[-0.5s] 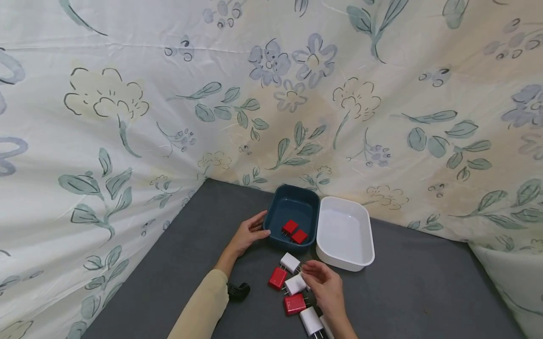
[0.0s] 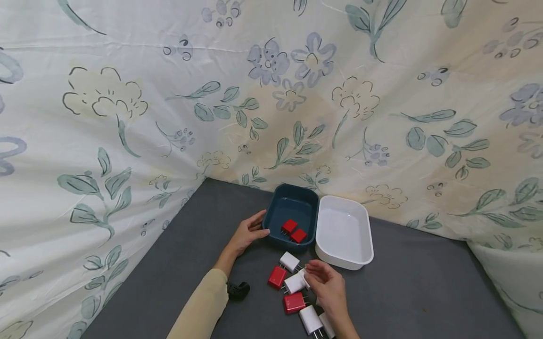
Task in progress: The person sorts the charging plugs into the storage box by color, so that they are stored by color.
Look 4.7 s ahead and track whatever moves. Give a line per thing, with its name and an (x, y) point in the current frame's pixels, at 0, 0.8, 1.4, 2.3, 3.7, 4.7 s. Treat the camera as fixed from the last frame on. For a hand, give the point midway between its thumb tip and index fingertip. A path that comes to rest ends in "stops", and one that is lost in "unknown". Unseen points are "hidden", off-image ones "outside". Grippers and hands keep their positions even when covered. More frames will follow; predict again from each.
white charging plug: (304, 275) (304, 275) (308, 275) (309, 275) (310, 272) (310, 264)

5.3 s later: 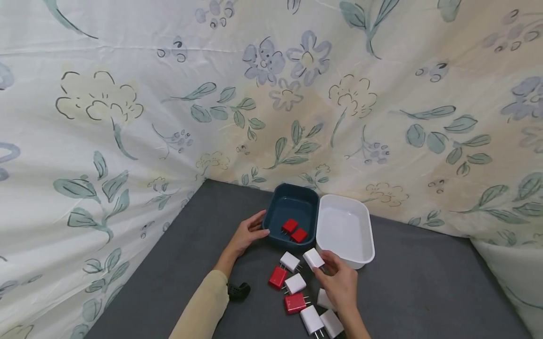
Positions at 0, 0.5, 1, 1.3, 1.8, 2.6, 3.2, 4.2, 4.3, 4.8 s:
white charging plug: (314, 259) (317, 255) (320, 251) (320, 250) (323, 246) (326, 244) (330, 240) (332, 235) stops
right hand: (320, 261) (323, 257) (326, 254) (327, 253) (330, 249) (332, 247) (335, 243) (338, 239) stops

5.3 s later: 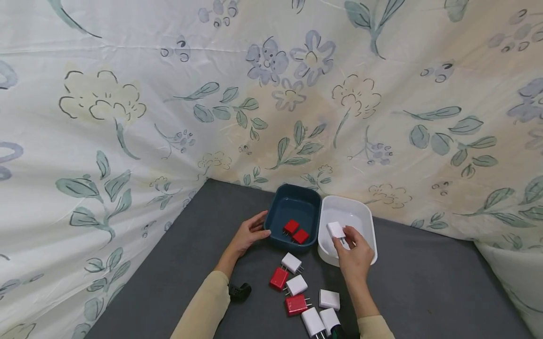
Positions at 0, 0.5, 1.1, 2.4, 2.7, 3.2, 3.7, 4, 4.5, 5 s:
white charging plug: (336, 230) (326, 237) stops
right hand: (342, 233) (344, 233) (342, 235) (340, 245) (341, 246) (340, 251) (340, 255) (339, 258) (333, 264) (335, 268)

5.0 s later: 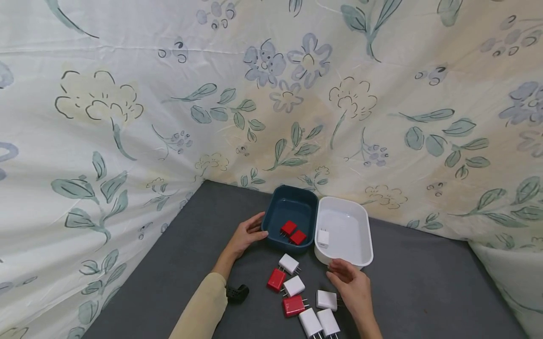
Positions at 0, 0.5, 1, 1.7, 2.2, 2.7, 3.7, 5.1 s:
white charging plug: (327, 299) (327, 299) (327, 299) (327, 299) (326, 299) (326, 298) (327, 293) (326, 284)
right hand: (332, 268) (331, 271) (328, 276) (325, 285) (325, 290) (325, 291) (332, 291) (332, 284)

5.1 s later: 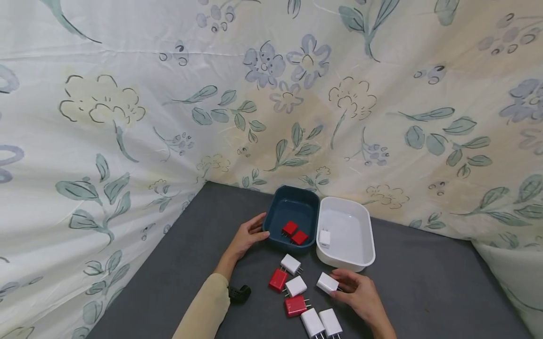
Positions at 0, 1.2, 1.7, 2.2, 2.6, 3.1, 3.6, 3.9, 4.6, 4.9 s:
white charging plug: (327, 283) (322, 278) (320, 274) (321, 269) (326, 263) (332, 258) (335, 255) (336, 254) (333, 248) (336, 244)
right hand: (333, 284) (329, 279) (327, 275) (327, 271) (333, 265) (338, 261) (342, 259) (344, 257) (339, 251) (342, 247)

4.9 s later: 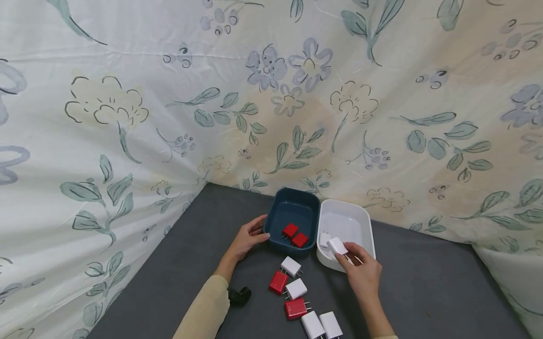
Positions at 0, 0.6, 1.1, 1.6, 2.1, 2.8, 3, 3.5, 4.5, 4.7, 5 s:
white charging plug: (337, 247) (339, 243) (340, 239) (341, 237) (340, 232) (341, 226) (342, 226) (347, 222) (342, 241) stops
right hand: (343, 250) (344, 246) (346, 243) (348, 239) (346, 235) (347, 229) (349, 228) (353, 224) stops

